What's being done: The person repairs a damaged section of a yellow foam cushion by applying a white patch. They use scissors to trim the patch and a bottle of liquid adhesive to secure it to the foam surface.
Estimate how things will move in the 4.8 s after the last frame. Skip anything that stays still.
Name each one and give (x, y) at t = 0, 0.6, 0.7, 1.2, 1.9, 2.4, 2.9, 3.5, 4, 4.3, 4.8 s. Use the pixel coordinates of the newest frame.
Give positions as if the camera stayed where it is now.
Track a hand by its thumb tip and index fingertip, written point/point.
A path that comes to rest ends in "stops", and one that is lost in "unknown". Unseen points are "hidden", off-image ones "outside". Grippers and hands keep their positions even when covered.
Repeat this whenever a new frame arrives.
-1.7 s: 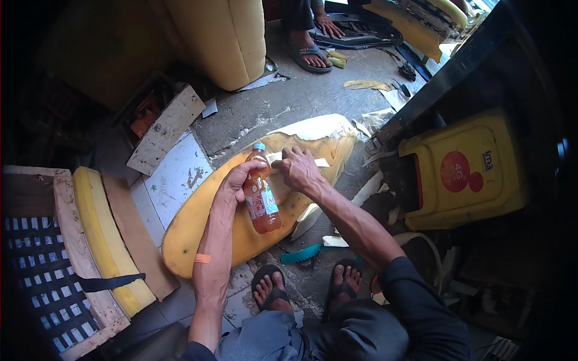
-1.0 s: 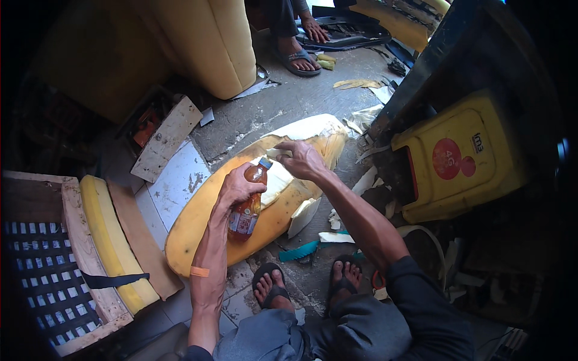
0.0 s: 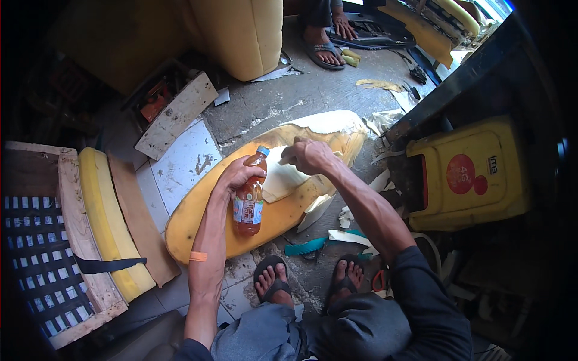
plastic bottle of amber adhesive with blue cap: (250, 194) (256, 192) (251, 193) (238, 198) (242, 198) (241, 199) (234, 198) (238, 197) (210, 199) (232, 223) (244, 230)
larger square white foam patch: (282, 175) (282, 175) (282, 175) (282, 175) (282, 175) (282, 175) (260, 169) (262, 156) (268, 154) (278, 160) (278, 160)
small foam strip glue spreader: (291, 158) (306, 160) (301, 148) (279, 160) (292, 168) (298, 188) (287, 167) (280, 175) (279, 188) (294, 183) (280, 192)
left hand: (264, 173)/(263, 167) (267, 172)/(266, 163) (265, 175)/(264, 164) (252, 179)/(244, 171) (251, 177)/(251, 171) (250, 179)/(250, 169) (241, 179)/(236, 162) (249, 178)/(245, 164) (207, 178)/(201, 170) (245, 209)/(235, 189) (257, 218)/(246, 200)
right hand: (293, 163)/(284, 160) (304, 165)/(297, 158) (297, 154)/(295, 143) (279, 156)/(278, 149) (280, 173)/(275, 171) (287, 192)/(279, 189) (286, 173)/(286, 162) (279, 181)/(278, 170) (278, 193)/(281, 184) (289, 190)/(292, 178) (279, 198)/(281, 185)

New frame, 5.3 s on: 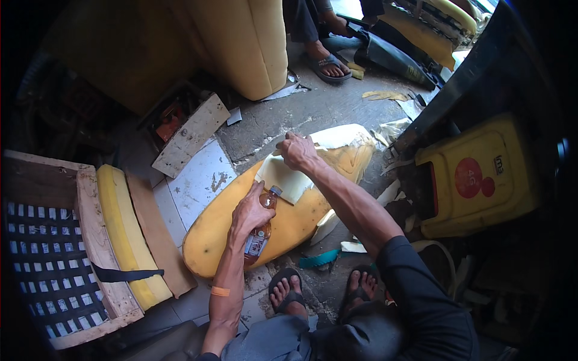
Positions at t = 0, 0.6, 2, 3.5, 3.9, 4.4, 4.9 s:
plastic bottle of amber adhesive with blue cap: (258, 227) (251, 227) (254, 275) (240, 244) (236, 246) (232, 254) (225, 261)
small foam strip glue spreader: (287, 151) (338, 184) (293, 227) (254, 193) (288, 231) (245, 206) (236, 203)
left hand: (267, 213)/(257, 182) (258, 211)/(247, 186) (262, 266)/(251, 248) (235, 225)/(238, 208) (233, 226)/(234, 209) (239, 240)/(236, 223) (215, 240)/(216, 232)
right hand: (282, 154)/(280, 155) (337, 189)/(338, 181) (292, 233)/(291, 223) (258, 199)/(249, 195) (273, 246)/(267, 244) (245, 212)/(247, 201) (235, 210)/(238, 205)

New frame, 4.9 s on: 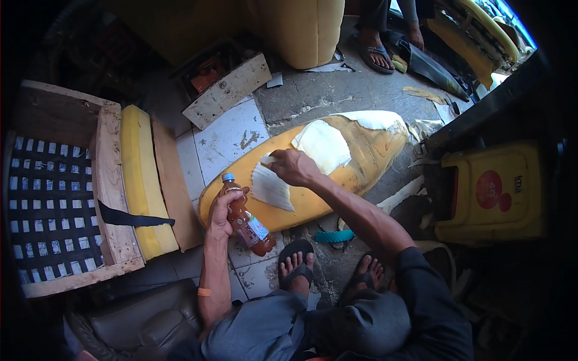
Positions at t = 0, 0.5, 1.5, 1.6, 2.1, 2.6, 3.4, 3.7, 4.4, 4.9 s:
plastic bottle of amber adhesive with blue cap: (246, 219) (244, 224) (246, 228) (247, 230) (273, 235) (279, 236) (270, 231) stops
long yellow foam seat cushion: (302, 173) (302, 173) (316, 181) (316, 181) (324, 179) (319, 178) stops
smaller ribbed white foam patch: (271, 185) (274, 187) (296, 198) stops
small foam strip glue spreader: (270, 162) (276, 174) (332, 203) (337, 207) (380, 219) (311, 189) (325, 189) (303, 176) (344, 207) (349, 184)
left hand: (240, 195)/(242, 188) (235, 197)/(239, 192) (242, 204)/(241, 196) (244, 206)/(244, 198) (275, 217)/(273, 201) (292, 227)/(284, 208) (278, 212)/(277, 197) stops
right hand: (269, 168)/(271, 164) (261, 184)/(262, 181) (311, 222)/(307, 218) (319, 223)/(313, 219) (353, 223)/(349, 215) (314, 197)/(312, 185) (305, 210)/(304, 210) (299, 180)/(294, 178) (317, 223)/(312, 223) (325, 198)/(319, 196)

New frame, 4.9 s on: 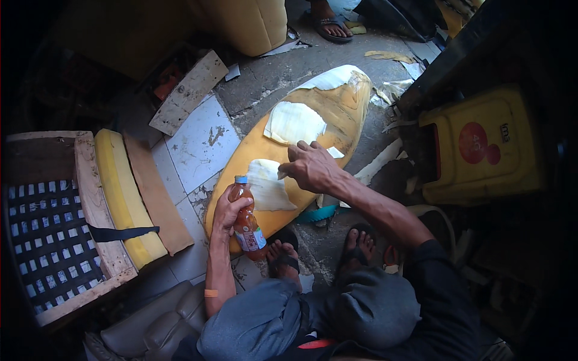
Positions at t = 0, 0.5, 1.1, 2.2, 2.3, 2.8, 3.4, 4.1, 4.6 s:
plastic bottle of amber adhesive with blue cap: (246, 221) (246, 223) (235, 217) (179, 145) (182, 143) (183, 143) (198, 136) stops
long yellow foam seat cushion: (288, 158) (288, 158) (288, 158) (288, 158) (288, 158) (288, 158) (278, 154) (276, 153) (279, 149)
larger square white foam patch: (294, 125) (294, 125) (294, 125) (294, 125) (294, 125) (294, 125) (294, 125) (294, 125) (283, 123)
small foam strip glue spreader: (317, 160) (262, 163) (374, 207) (394, 245) (396, 246) (377, 229) (343, 201) hidden hidden
left hand: (250, 200)/(247, 186) (251, 200)/(248, 187) (223, 197)/(225, 182) (175, 126)/(162, 133) (174, 125)/(161, 133) (185, 131)/(162, 135) (227, 225)/(224, 207) (210, 202)/(204, 182) (266, 155)/(266, 146)
right hand: (294, 178)/(288, 177) (259, 167)/(259, 167) (374, 212)/(377, 204) (392, 250)/(395, 242) (393, 251)/(396, 242) (399, 258)/(410, 249) (345, 208)/(343, 195) (386, 220)/(392, 204) (370, 213)/(373, 200)

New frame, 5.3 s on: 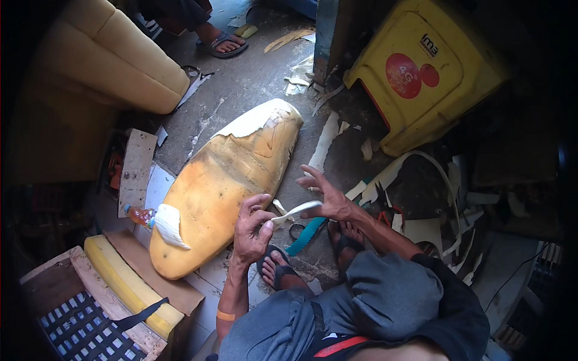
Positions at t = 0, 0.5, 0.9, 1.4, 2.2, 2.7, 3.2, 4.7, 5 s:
larger square white foam patch: (295, 211) (327, 170) (318, 148) (288, 161) (282, 161) (281, 162) (270, 160) (262, 171) (256, 168)
left hand: (270, 223)/(273, 217) (252, 211)/(264, 192) (260, 217)/(261, 183) (264, 219)/(257, 181) (262, 222)/(272, 179) (263, 223)/(272, 179) (264, 222)/(269, 181) (259, 231)/(250, 208) (258, 229)/(249, 207)
right hand: (302, 218)/(301, 171) (330, 175)/(328, 170) (326, 155)/(320, 146) (295, 160)/(288, 155) (285, 159)/(286, 150) (294, 151)/(298, 151) (272, 155)/(288, 134) (221, 189)/(216, 156) (269, 155)/(280, 136)

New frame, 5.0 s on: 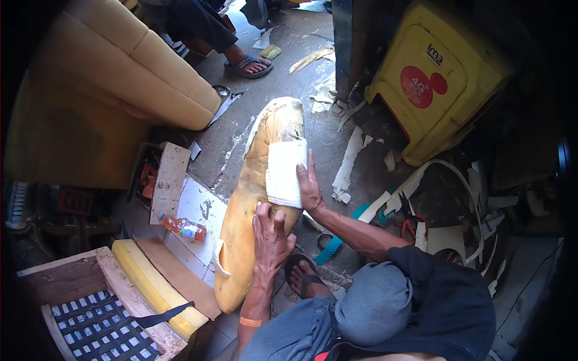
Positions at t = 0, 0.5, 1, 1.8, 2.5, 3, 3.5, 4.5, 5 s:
long yellow foam seat cushion: (258, 198) (258, 199) (265, 195) (261, 187) (258, 185) (259, 185) (263, 184) (266, 186) hidden
larger square white foam patch: (287, 173) (281, 175) (281, 166) (271, 150) (267, 147) (268, 146) (273, 149) (276, 153) hidden
orange-handled scissors: (411, 224) (411, 224) (411, 224) (372, 206) (310, 193) (316, 182) (314, 166) (313, 156) (310, 163)
left hand: (289, 235)/(281, 212) (284, 237)/(275, 212) (279, 231)/(271, 191) (281, 213)/(278, 174) (283, 208)/(278, 170) (284, 210)/(280, 173) (290, 213)/(282, 176) (290, 216)/(279, 180) unknown
right hand: (299, 165)/(307, 148) (304, 158)/(279, 162) (341, 186)/(338, 190) (358, 221)/(366, 197) (290, 209)/(296, 208) (290, 194)/(302, 197) (288, 177)/(302, 180) (287, 161)/(297, 169) (285, 171)/(301, 169)

